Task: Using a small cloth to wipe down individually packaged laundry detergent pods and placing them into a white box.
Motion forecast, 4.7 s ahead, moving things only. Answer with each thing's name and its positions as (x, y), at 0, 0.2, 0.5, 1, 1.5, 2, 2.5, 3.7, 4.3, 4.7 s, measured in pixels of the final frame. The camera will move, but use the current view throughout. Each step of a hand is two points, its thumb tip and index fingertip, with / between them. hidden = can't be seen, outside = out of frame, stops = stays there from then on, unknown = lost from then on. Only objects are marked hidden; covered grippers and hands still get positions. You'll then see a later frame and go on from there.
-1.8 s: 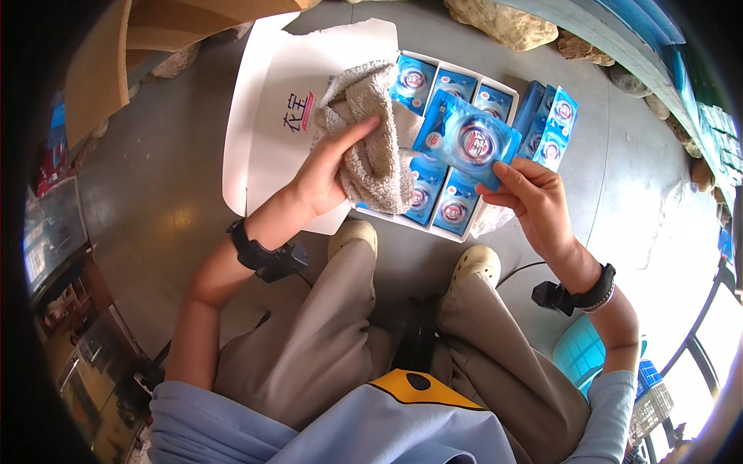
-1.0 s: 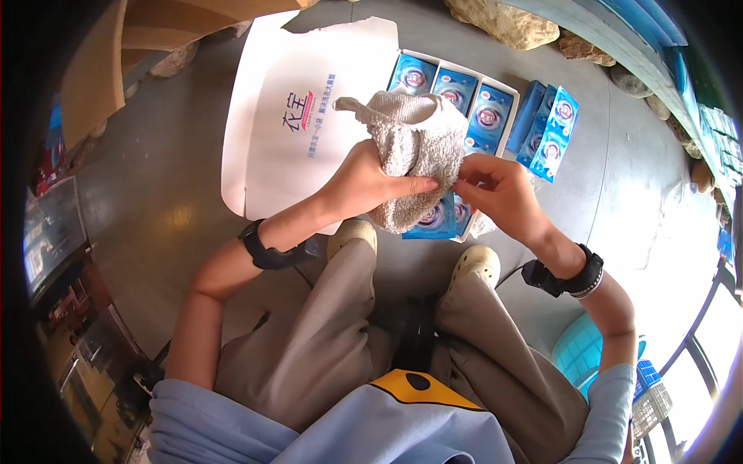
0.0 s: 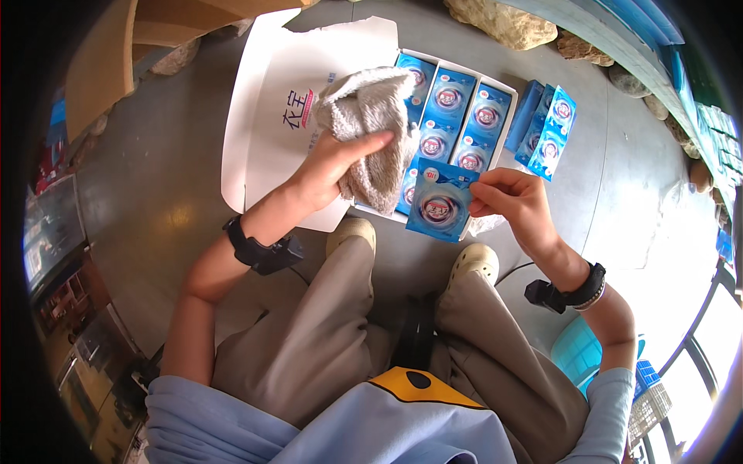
small beige terry cloth: (371, 130) (382, 142) (402, 153) (382, 143) (400, 163) (417, 155) (415, 160) (415, 158) (427, 150) (456, 129)
single blue detergent packet: (441, 203) (438, 194) (418, 217) (409, 212) (422, 202) (426, 216) (491, 167) (566, 114) stops
left hand: (387, 137)/(395, 124) (384, 138)/(401, 134) (416, 179)/(423, 153) (399, 168)/(400, 129) (399, 153)/(418, 165) (431, 190)/(438, 162) (427, 190)/(433, 163) (401, 167)/(427, 159) (409, 168)/(419, 151) (373, 163)/(379, 148)
right hand: (477, 188)/(471, 184) (479, 180)/(471, 177) (441, 191)/(444, 197) (442, 199)/(445, 207) (457, 187)/(455, 187) (450, 189)/(447, 187) (517, 153)/(512, 148) (541, 124)/(531, 120) (478, 151)/(470, 138) (539, 112)/(528, 101)

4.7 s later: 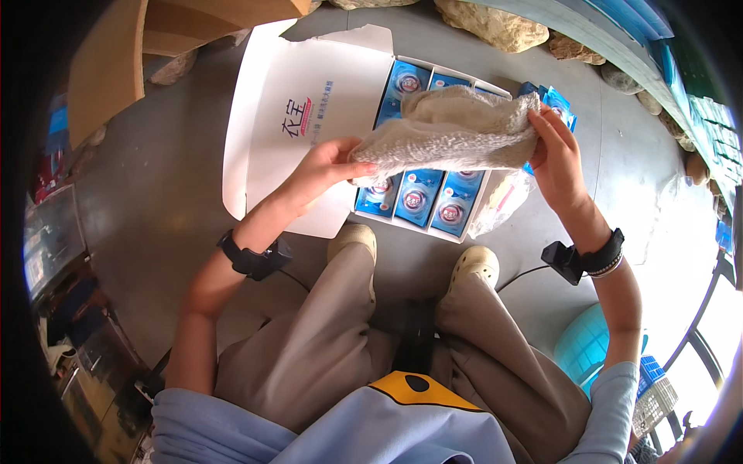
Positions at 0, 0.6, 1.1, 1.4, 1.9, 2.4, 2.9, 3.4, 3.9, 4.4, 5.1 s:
small beige terry cloth: (453, 133) (408, 152) (322, 104) (324, 104) (327, 104) (399, 74) (426, 7) (452, 31) (399, 60) (405, 45) (405, 101)
strip of three blue detergent packets: (464, 177) (464, 177) (464, 177) (464, 177) (474, 167) (467, 120) (484, 70) (497, 99) (436, 129) (427, 134) (411, 130)
left hand: (373, 169)/(378, 154) (352, 117)/(417, 130) (262, 77)/(324, 63) unknown
right hand: (533, 114)/(522, 103) (421, 237)/(402, 194) (480, 131)/(490, 96) (479, 129)/(494, 100) (487, 125)/(495, 101) (468, 113)/(465, 84) (465, 96)/(457, 56) (480, 107)/(465, 80) (494, 132)/(477, 91) (447, 142)/(427, 107) (494, 106)/(475, 80)

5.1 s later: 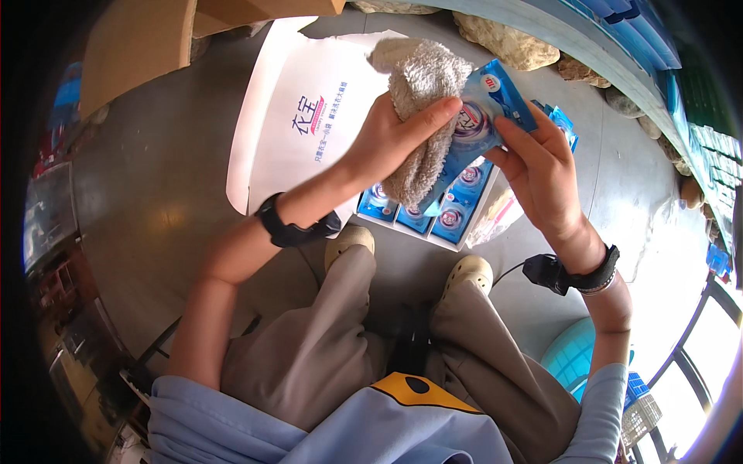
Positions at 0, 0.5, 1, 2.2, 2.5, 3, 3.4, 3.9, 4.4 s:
small beige terry cloth: (423, 110) (429, 127) (432, 139) (401, 183) (409, 193) (381, 168) (412, 134) (376, 82) (437, 86)
strip of three blue detergent packets: (462, 145) (461, 178) (472, 179) (521, 166) (514, 156) (481, 157) (464, 184) (461, 155) (438, 212)
left hand: (454, 109)/(455, 114) (465, 142)/(462, 126) (471, 152)/(465, 135) (419, 173)/(432, 171) (396, 175)/(418, 160) (403, 177)/(401, 156) (395, 187)/(404, 158) (416, 157)/(418, 124) (449, 148)/(453, 116)
right hand: (507, 123)/(490, 96) (521, 139)/(506, 112) (548, 134)/(531, 111) (604, 127)/(596, 108) (586, 121)/(575, 101) (547, 138)/(546, 123) (500, 151)/(505, 131) (472, 154)/(468, 154) (464, 170)/(457, 130)

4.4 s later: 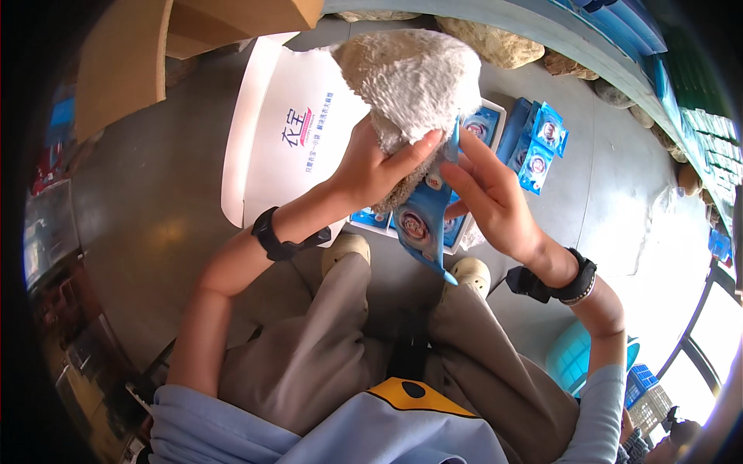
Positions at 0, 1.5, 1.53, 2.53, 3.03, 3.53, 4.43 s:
small beige terry cloth: (416, 90) (391, 138) (391, 134) (445, 106) (403, 129) (369, 154) (373, 143)
strip of three blue detergent packets: (425, 215) (438, 181) (437, 180) (431, 196) (411, 216) (420, 195) (437, 167)
left hand: (431, 151)/(434, 118) (398, 131)/(410, 133) (404, 139)/(409, 136) (421, 165)/(448, 142) (323, 72)/(398, 80) (348, 94)/(393, 98) (371, 133)/(394, 135)
right hand: (448, 172)/(439, 132) (468, 167)/(457, 139) (466, 168)/(456, 139) (441, 170)/(431, 164) (436, 222)/(424, 219) (498, 128)/(476, 134) (466, 166)/(447, 163)

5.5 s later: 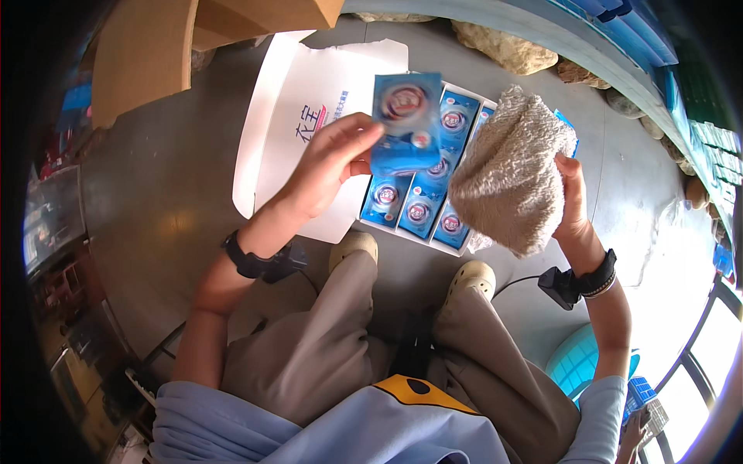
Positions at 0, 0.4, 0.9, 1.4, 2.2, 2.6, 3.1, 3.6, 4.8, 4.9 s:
small beige terry cloth: (513, 172) (470, 174) (469, 180) (506, 175) (469, 122) (505, 88) (393, 191) (376, 221) (440, 222) (435, 210)
strip of three blue detergent packets: (406, 130) (409, 184) (415, 184) (424, 182) (406, 126) (419, 123) (396, 148) (394, 174) (407, 160) (415, 159)
left hand: (376, 124)/(388, 130) (419, 152)/(408, 164) (420, 185)/(413, 191) (414, 147)/(425, 145) (411, 126)/(409, 89) (401, 86)/(455, 93) (375, 114)/(425, 124) (381, 141)/(419, 149) (376, 118)/(437, 123) (382, 118)/(443, 123)
right hand: (555, 156)/(516, 143) (477, 190)/(454, 152) (450, 189)/(461, 154) (498, 190)/(501, 159) (445, 141)/(445, 119) (478, 144)/(486, 90) (427, 210)/(390, 191) (424, 246)/(391, 223) (469, 252)/(447, 188) (456, 242)/(424, 182)

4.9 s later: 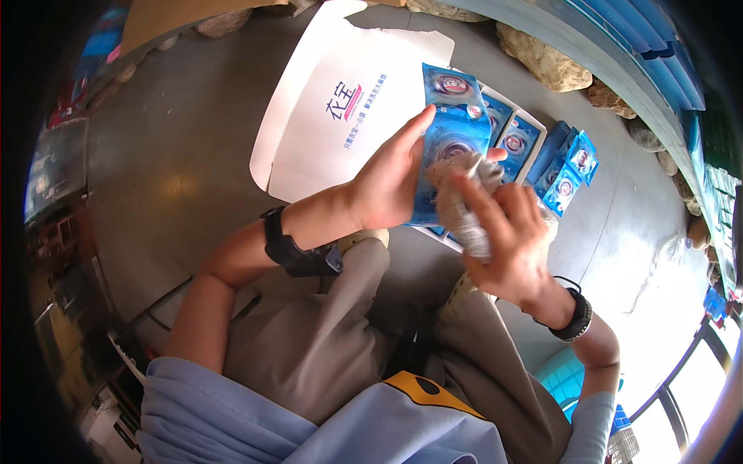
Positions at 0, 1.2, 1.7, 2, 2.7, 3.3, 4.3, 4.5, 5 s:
small beige terry cloth: (467, 206) (547, 178) (550, 176) (486, 176) (543, 193) (516, 198) (518, 198) (512, 197) (539, 146)
strip of three blue detergent packets: (454, 152) (457, 158) (455, 166) (466, 148) (450, 171) (459, 178) (474, 156) (467, 157) (456, 138)
left hand: (429, 105)/(485, 122) (447, 108)/(496, 128) (432, 136)/(445, 135) (456, 136)/(478, 149) (440, 115)/(483, 148) (459, 162)/(475, 160) (436, 137)/(457, 134) (431, 109)/(468, 128) (437, 84)/(493, 103)
right hand: (479, 242)/(464, 176) (547, 175)/(537, 126) (546, 193)/(549, 125) (479, 219)/(475, 151) (540, 177)/(536, 140) (508, 203)/(493, 169) (501, 192)/(496, 169) (489, 201)/(488, 173) (516, 197)/(537, 149)

